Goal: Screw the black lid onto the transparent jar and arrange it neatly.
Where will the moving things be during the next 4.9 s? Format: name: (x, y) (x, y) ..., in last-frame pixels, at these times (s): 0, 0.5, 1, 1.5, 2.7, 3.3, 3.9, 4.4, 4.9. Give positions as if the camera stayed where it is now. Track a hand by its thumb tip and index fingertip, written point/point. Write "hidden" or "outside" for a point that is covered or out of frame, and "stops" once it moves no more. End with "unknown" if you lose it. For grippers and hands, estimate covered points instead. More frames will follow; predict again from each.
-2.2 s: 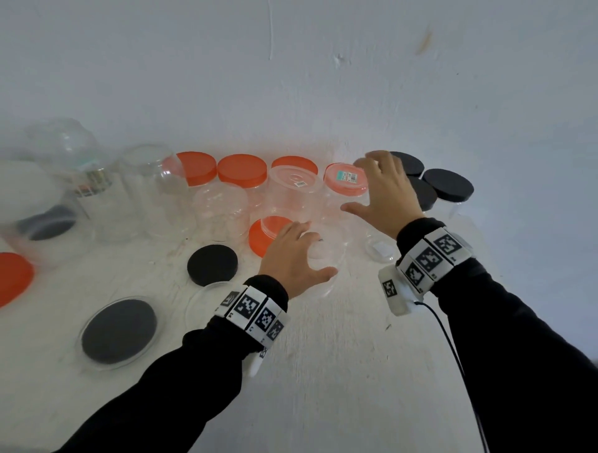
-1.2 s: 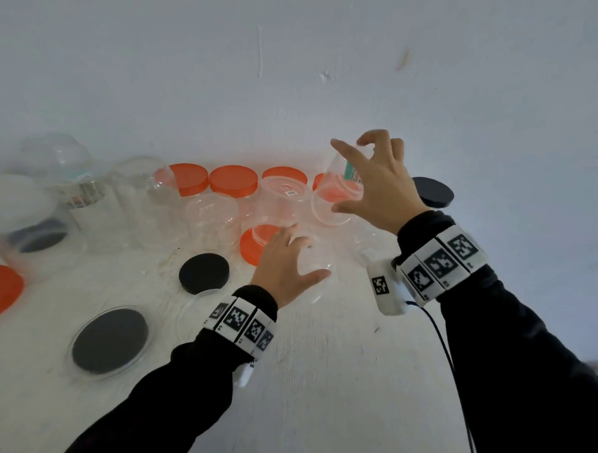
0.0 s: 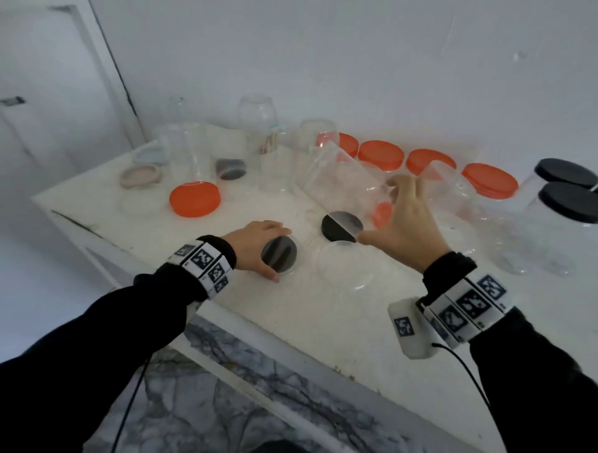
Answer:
tall transparent jar: (348, 187) (360, 205) (354, 209) (358, 214) (437, 279) (424, 290) (424, 292) (419, 292) (417, 290)
black screw lid: (278, 253) (278, 253) (278, 253) (274, 253) (386, 211) (452, 238) (453, 248) (448, 249) (445, 250)
large clear lid: (278, 255) (279, 242) (251, 238) (225, 234) stops
left hand: (279, 279)/(289, 230) (286, 261)/(293, 217) (251, 240)/(233, 207) (275, 260)/(281, 217) (391, 237)/(390, 189) (460, 266)/(466, 222) (461, 288)/(459, 218) (449, 299)/(431, 227) (443, 292)/(434, 238)
right hand: (353, 232)/(384, 187) (358, 255)/(393, 210) (351, 257)/(380, 221) (348, 254)/(376, 225) (418, 321)/(443, 275) (422, 308)/(446, 281) (432, 309)/(456, 266) (439, 278)/(417, 210) (457, 285)/(405, 226)

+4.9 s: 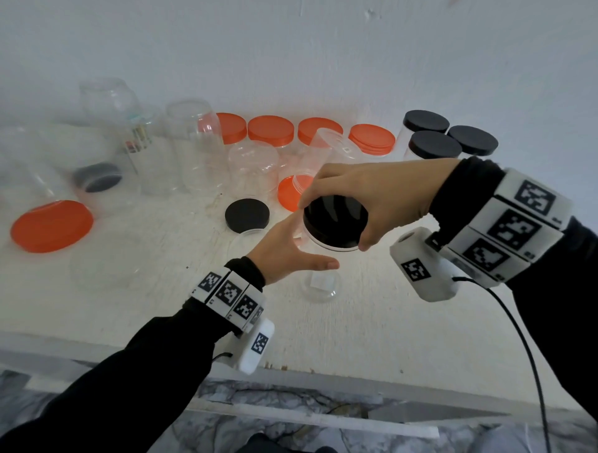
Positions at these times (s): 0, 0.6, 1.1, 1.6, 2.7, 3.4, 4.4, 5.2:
tall transparent jar: (324, 263) (325, 263) (325, 262) (324, 262) (321, 269) (322, 275) (323, 275) (379, 257)
black screw lid: (335, 220) (335, 219) (337, 218) (333, 219) (330, 227) (333, 233) (332, 235) (394, 217)
left hand: (343, 261)/(330, 207) (347, 266)/(332, 208) (345, 266)/(333, 207) (339, 263)/(329, 211) (336, 265)/(333, 217) (340, 272)/(331, 213) (334, 275)/(331, 220) (348, 245)/(344, 215)
right hand: (353, 251)/(295, 205) (325, 251)/(306, 198) (316, 244)/(313, 196) (326, 251)/(295, 204) (327, 260)/(289, 212) (334, 269)/(291, 220) (323, 271)/(297, 220) (386, 243)/(366, 192)

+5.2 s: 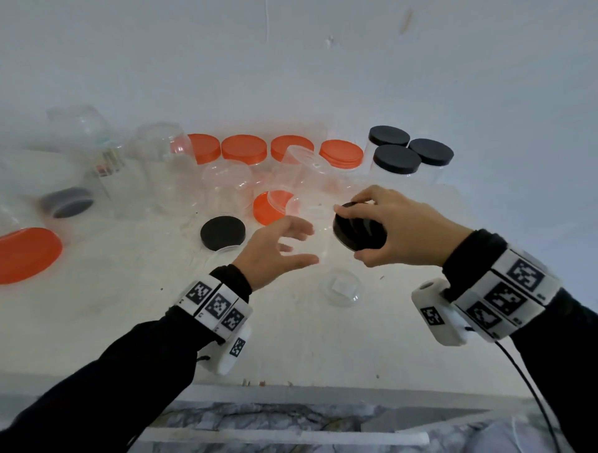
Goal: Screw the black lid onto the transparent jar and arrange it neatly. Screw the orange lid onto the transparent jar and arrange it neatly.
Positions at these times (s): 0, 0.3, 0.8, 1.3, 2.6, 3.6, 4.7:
tall transparent jar: (349, 265) (407, 239) (425, 212) (423, 208) (428, 207) stops
black screw lid: (361, 227) (422, 202) (440, 178) (438, 173) (444, 175) stops
small clear lid: (225, 260) (225, 260) (225, 260) (225, 260) (238, 272) (220, 214) (215, 210)
transparent plastic tub: (298, 177) (298, 177) (298, 177) (298, 177) (298, 177) (289, 183) (280, 203)
wide transparent jar: (312, 221) (312, 221) (312, 221) (321, 227) (370, 229) hidden (369, 225)
left hand: (319, 256)/(314, 227) (327, 219)/(320, 197) (331, 229)/(308, 196) (332, 234)/(311, 196) (247, 297)/(256, 239) (238, 238)/(212, 188) (235, 227)/(205, 179)
right hand: (353, 252)/(332, 205) (412, 222)/(408, 189) (431, 195)/(432, 173) (425, 192)/(443, 161) (359, 243)/(354, 209) (282, 177)/(298, 143) (276, 230)/(300, 181)

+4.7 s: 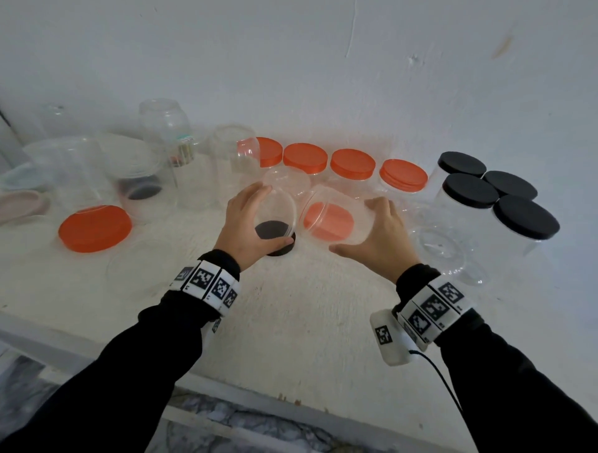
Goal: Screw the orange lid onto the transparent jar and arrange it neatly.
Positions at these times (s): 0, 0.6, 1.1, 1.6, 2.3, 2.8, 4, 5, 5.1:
small clear lid: (273, 216) (273, 214) (273, 214) (285, 222) (349, 261) (351, 263) (332, 262) stops
transparent plastic tub: (338, 219) (337, 232) (341, 246) (341, 266) (337, 287) (339, 289) (326, 289) stops
left hand: (290, 237)/(270, 185) (289, 235)/(269, 185) (288, 235)/(267, 187) (305, 247)/(288, 200) (356, 284)/(361, 237) (355, 288)/(364, 240) (331, 291)/(331, 229) (331, 294)/(329, 234) (330, 293)/(329, 235)
right hand: (331, 246)/(363, 201) (329, 261)/(362, 216) (336, 277)/(369, 235) (338, 293)/(364, 252) (338, 306)/(356, 260) (339, 306)/(357, 258) (332, 285)/(302, 232) (328, 288)/(305, 236) (329, 289)/(305, 236)

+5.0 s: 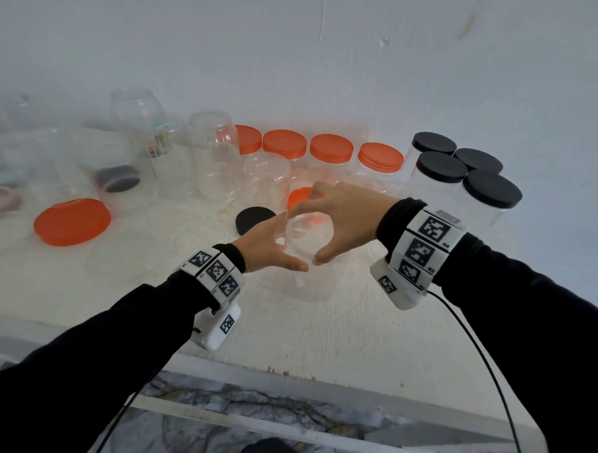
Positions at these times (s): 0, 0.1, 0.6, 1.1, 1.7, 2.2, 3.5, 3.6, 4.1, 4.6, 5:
small clear lid: (312, 234) (313, 235) (312, 235) (313, 233) (318, 235) (317, 238) (320, 177) (327, 141) (275, 50) (224, 66) (212, 87)
transparent plastic tub: (311, 266) (311, 266) (310, 267) (311, 267) (313, 268) (313, 268) (314, 199) (314, 166) (246, 65) (201, 84) (197, 101)
left hand: (313, 268)/(309, 214) (312, 268)/(309, 215) (313, 270)/(309, 220) (319, 270)/(306, 226) (323, 270)/(308, 217) (322, 269)/(307, 217) (276, 234)/(259, 195) (236, 204)/(223, 182) (128, 153)/(114, 140) (132, 151)/(128, 146) (134, 155)/(129, 145)
right hand: (309, 262)/(285, 214) (310, 262)/(285, 215) (301, 261)/(291, 214) (290, 243)/(322, 218) (315, 261)/(295, 206) (316, 267)/(285, 220) (304, 195)/(315, 151) (306, 156)/(324, 118) (252, 52)/(273, 30) (208, 74)/(216, 49) (202, 101)/(201, 72)

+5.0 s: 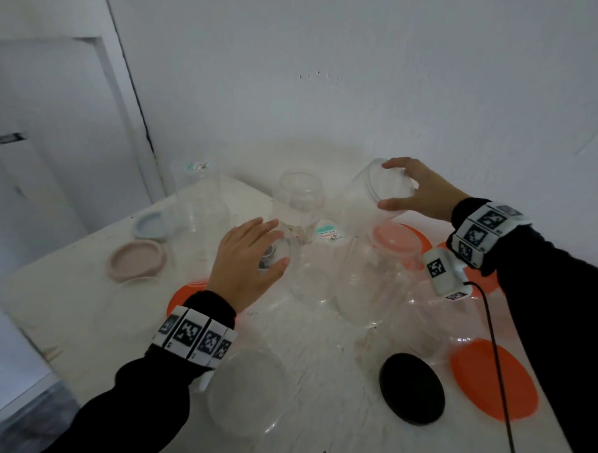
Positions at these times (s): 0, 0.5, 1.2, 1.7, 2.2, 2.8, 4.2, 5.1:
small clear lid: (390, 183) (363, 202) (368, 205) (368, 205) (368, 205) (368, 205) (368, 205) hidden
transparent plastic tub: (371, 202) (356, 221) (362, 224) (362, 224) (362, 224) (362, 224) (362, 224) hidden
short transparent jar: (433, 318) (433, 318) (433, 318) (433, 318) (422, 320) outside outside outside
orange screw lid: (493, 379) (493, 379) (493, 379) (493, 379) (493, 379) (493, 379) (491, 395) outside
left hand: (288, 261)/(282, 240) (287, 259)/(281, 235) (287, 257)/(281, 237) (287, 259)/(279, 237) (296, 259)/(287, 230) (511, 421)/(526, 369) outside/(515, 368) outside
right hand: (378, 203)/(383, 166) (357, 220)/(354, 192) (417, 187)/(420, 159) (409, 342)/(419, 273) (422, 354)/(419, 274) outside outside outside

